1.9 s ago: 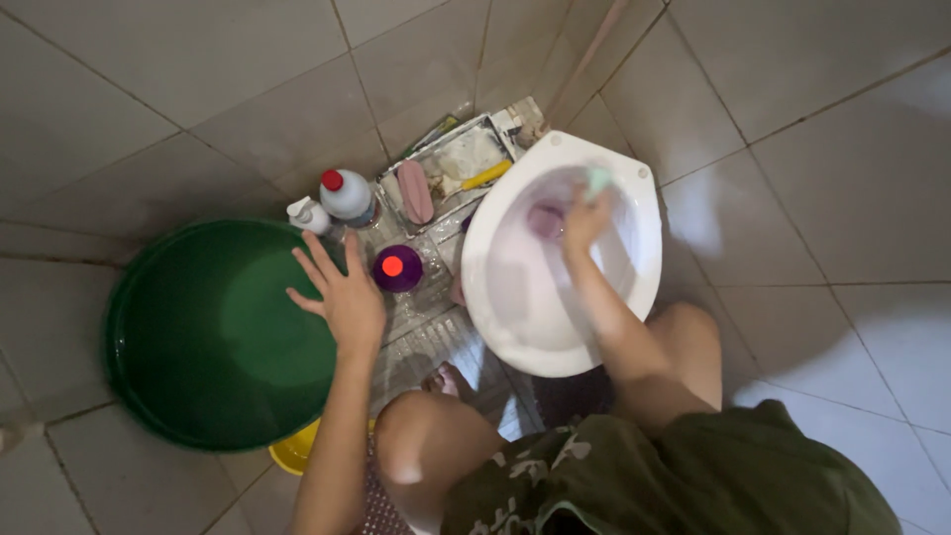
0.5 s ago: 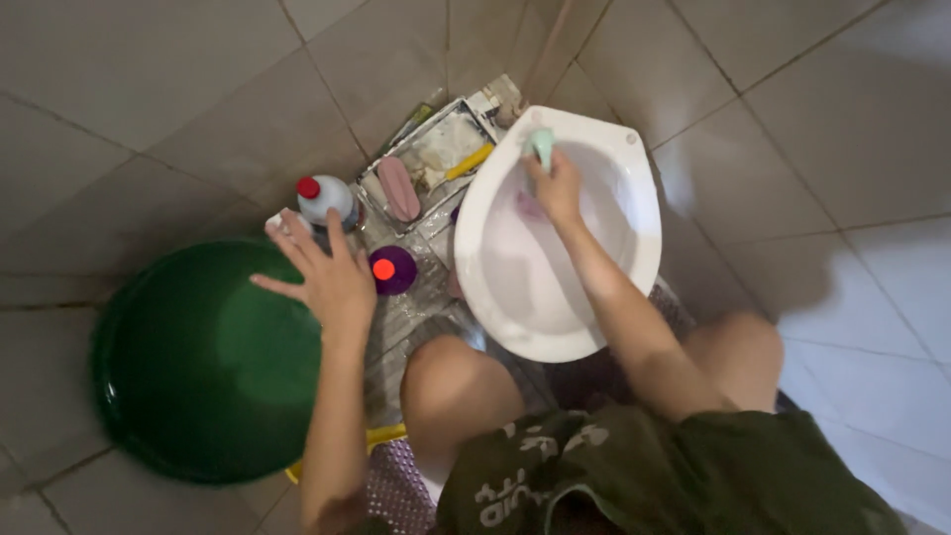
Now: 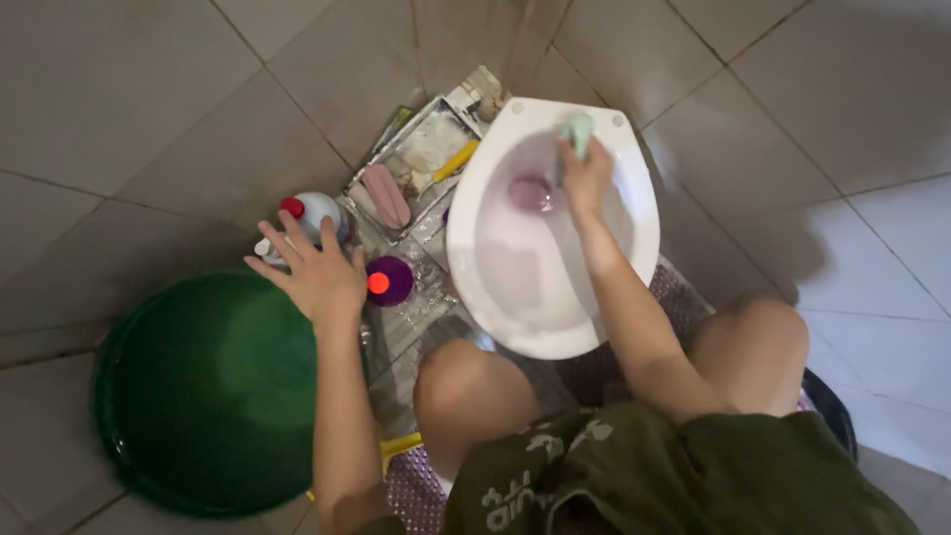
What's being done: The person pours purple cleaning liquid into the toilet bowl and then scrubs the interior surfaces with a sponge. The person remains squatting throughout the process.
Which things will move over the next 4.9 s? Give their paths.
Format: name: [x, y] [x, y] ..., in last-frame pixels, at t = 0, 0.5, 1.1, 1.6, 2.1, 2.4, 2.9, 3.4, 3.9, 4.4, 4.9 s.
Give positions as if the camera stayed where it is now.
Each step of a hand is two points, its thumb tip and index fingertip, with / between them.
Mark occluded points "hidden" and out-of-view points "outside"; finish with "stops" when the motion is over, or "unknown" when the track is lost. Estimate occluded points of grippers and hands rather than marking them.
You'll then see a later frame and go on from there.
mint green scrubbing sponge brush: [580, 132] [596, 126] [535, 137] [530, 131] [553, 122] [532, 126] [530, 122] [511, 138] [495, 169] [524, 125] [507, 166]
left hand: [362, 253]/[326, 223] [362, 246]/[326, 218] [365, 250]/[330, 221] [362, 247]/[325, 215] [362, 248]/[325, 216] [361, 249]/[324, 218] [402, 226]/[369, 194] [457, 227]/[450, 206] [450, 232]/[449, 219] [522, 301]/[520, 267] [528, 290]/[519, 259]
right hand: [558, 142]/[562, 149] [563, 134]/[567, 133] [530, 150]/[537, 150] [526, 143]/[533, 140] [533, 135]/[536, 134] [516, 141]/[523, 135] [517, 138]/[523, 130] [501, 150]/[504, 146] [494, 174]/[494, 166] [510, 148]/[513, 148] [497, 186]/[499, 180]

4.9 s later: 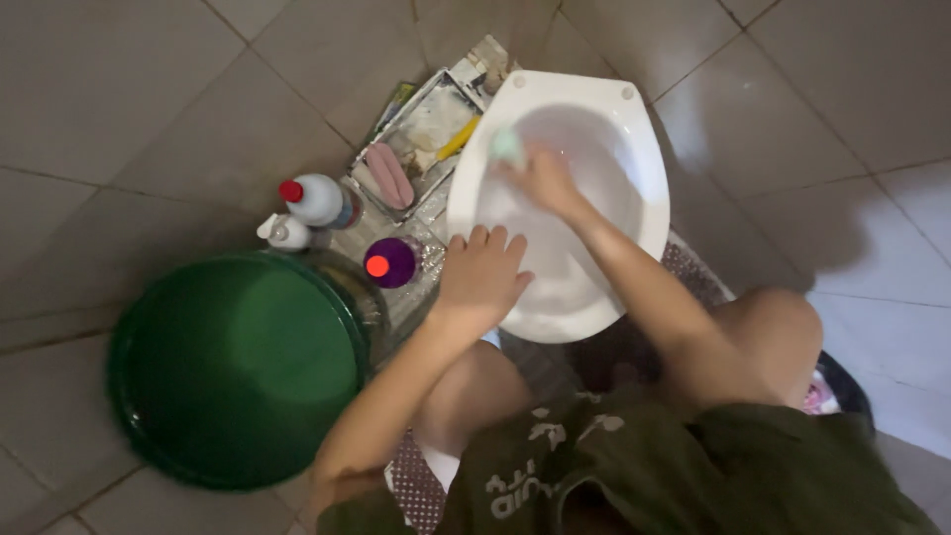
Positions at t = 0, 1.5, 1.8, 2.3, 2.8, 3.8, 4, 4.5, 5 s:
mint green scrubbing sponge brush: [508, 147] [521, 126] [552, 105] [626, 102] [633, 134] [593, 178] [594, 189] [593, 216] [584, 258]
left hand: [529, 278]/[519, 246] [507, 266]/[491, 228] [508, 266]/[493, 229] [488, 242]/[463, 213] [491, 241]/[466, 213] [496, 247]/[473, 218] stops
right hand: [499, 168]/[500, 162] [520, 134]/[522, 136] [547, 115]/[559, 110] [572, 139]/[558, 126] [590, 166]/[592, 155] [598, 204]/[592, 176] [587, 210]/[590, 189] [590, 247]/[593, 220] [584, 284]/[591, 255]

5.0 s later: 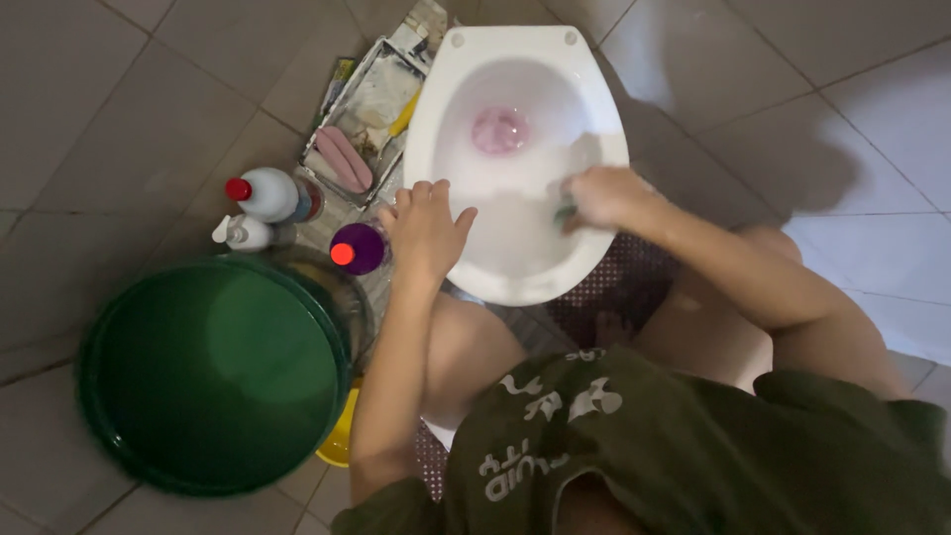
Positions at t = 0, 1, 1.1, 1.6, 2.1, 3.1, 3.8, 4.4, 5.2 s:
mint green scrubbing sponge brush: [566, 210] [539, 244] [553, 238] [498, 245] [498, 246] [490, 220] [501, 245] [479, 211] [490, 220]
right hand: [570, 236]/[574, 206] [537, 268]/[543, 234] [541, 265]/[546, 232] [507, 265]/[517, 239] [490, 270]/[503, 243] [478, 237]/[500, 216] [497, 264]/[506, 234] [483, 230]/[498, 205] [503, 242]/[500, 207]

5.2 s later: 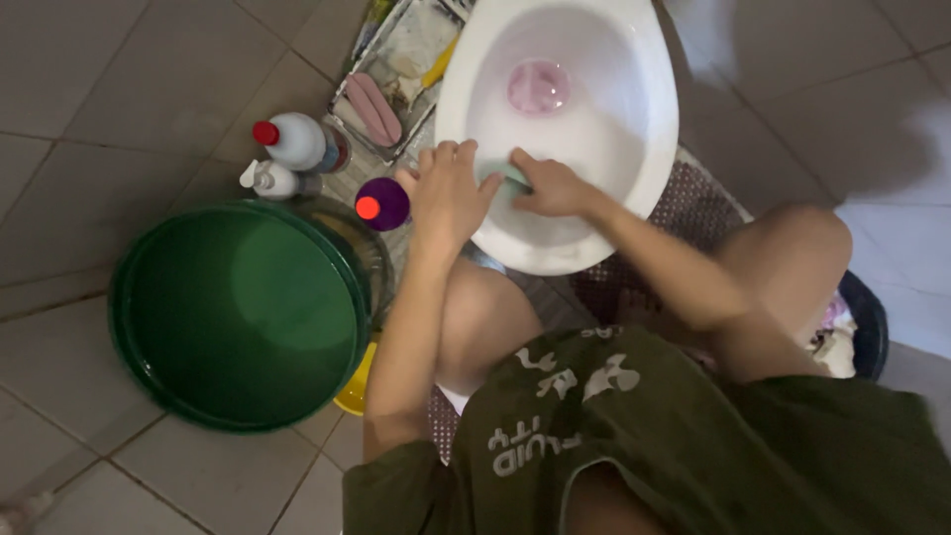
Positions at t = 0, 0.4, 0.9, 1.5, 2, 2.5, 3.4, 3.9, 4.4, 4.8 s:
mint green scrubbing sponge brush: [507, 178] [504, 170] [533, 190] [513, 185] [537, 187] [529, 155] [517, 185] [527, 185] [526, 153] [530, 148]
right hand: [519, 202]/[517, 164] [522, 200]/[518, 157] [541, 217]/[526, 187] [540, 203]/[523, 165] [552, 209]/[531, 181] [545, 180]/[526, 147] [539, 202]/[519, 171] [544, 206]/[523, 180] [546, 178]/[526, 147] [546, 169]/[526, 140]

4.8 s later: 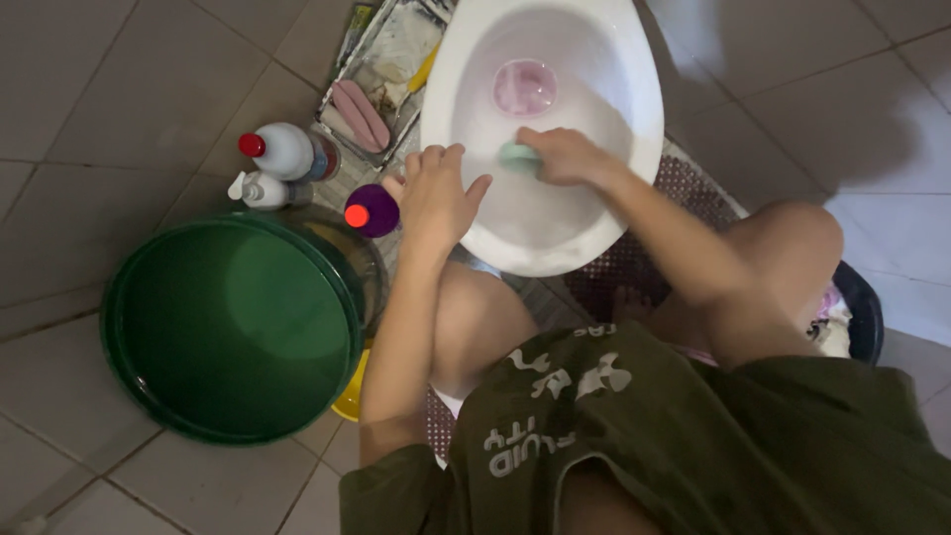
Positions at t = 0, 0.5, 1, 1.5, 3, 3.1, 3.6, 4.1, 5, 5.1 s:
mint green scrubbing sponge brush: [519, 155] [500, 161] [500, 190] [504, 200] [500, 181] [485, 157] [474, 137] [463, 83] [488, 42] [491, 31]
left hand: [486, 184]/[459, 152] [484, 185]/[459, 153] [482, 185]/[456, 155] [482, 184]/[454, 154] [481, 181]/[453, 151] [480, 182]/[453, 153] [481, 177]/[452, 148] [473, 168]/[446, 140] [473, 158]/[444, 129] [474, 161]/[446, 131]
right hand: [536, 175]/[515, 146] [530, 179]/[510, 150] [519, 206]/[499, 177] [530, 215]/[506, 192] [519, 201]/[501, 167] [503, 177]/[491, 146] [491, 160]/[480, 125] [459, 117]/[472, 78] [473, 68]/[467, 60] [476, 70]/[477, 61]

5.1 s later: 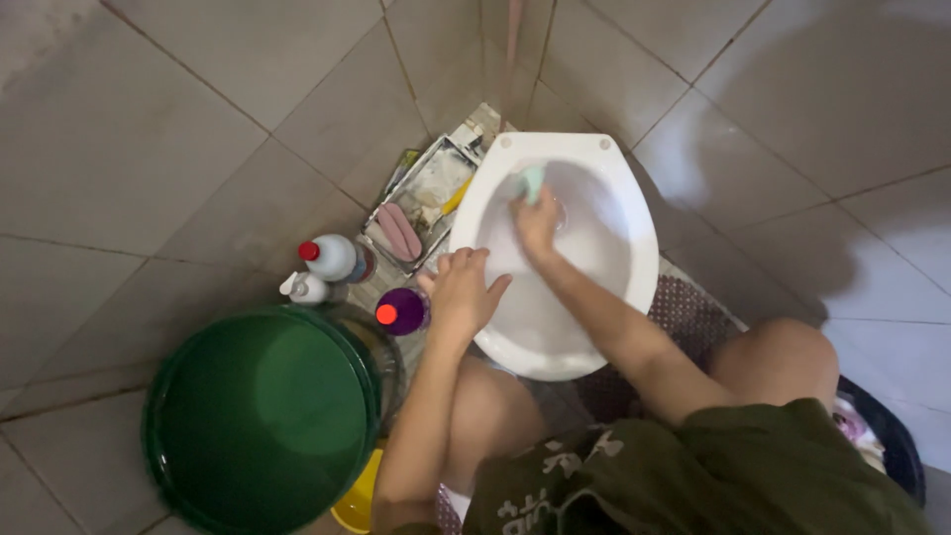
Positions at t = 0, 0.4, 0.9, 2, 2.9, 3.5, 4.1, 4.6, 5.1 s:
mint green scrubbing sponge brush: [530, 181] [499, 208] [526, 183] [508, 305] [532, 328] [524, 310] [519, 289] [533, 294] [556, 277]
left hand: [507, 284]/[486, 257] [509, 282]/[486, 257] [509, 283]/[488, 256] [514, 286]/[492, 259] outside outside [646, 411]/[657, 390] [595, 380]/[583, 352] [435, 310]/[404, 289]
right hand: [515, 208]/[517, 202] [500, 213]/[503, 196] [517, 201]/[516, 195] [503, 308]/[499, 296] [544, 329]/[531, 320] [536, 320]/[526, 301] [535, 301]/[530, 288] [547, 311]/[532, 279] [543, 297]/[553, 267]

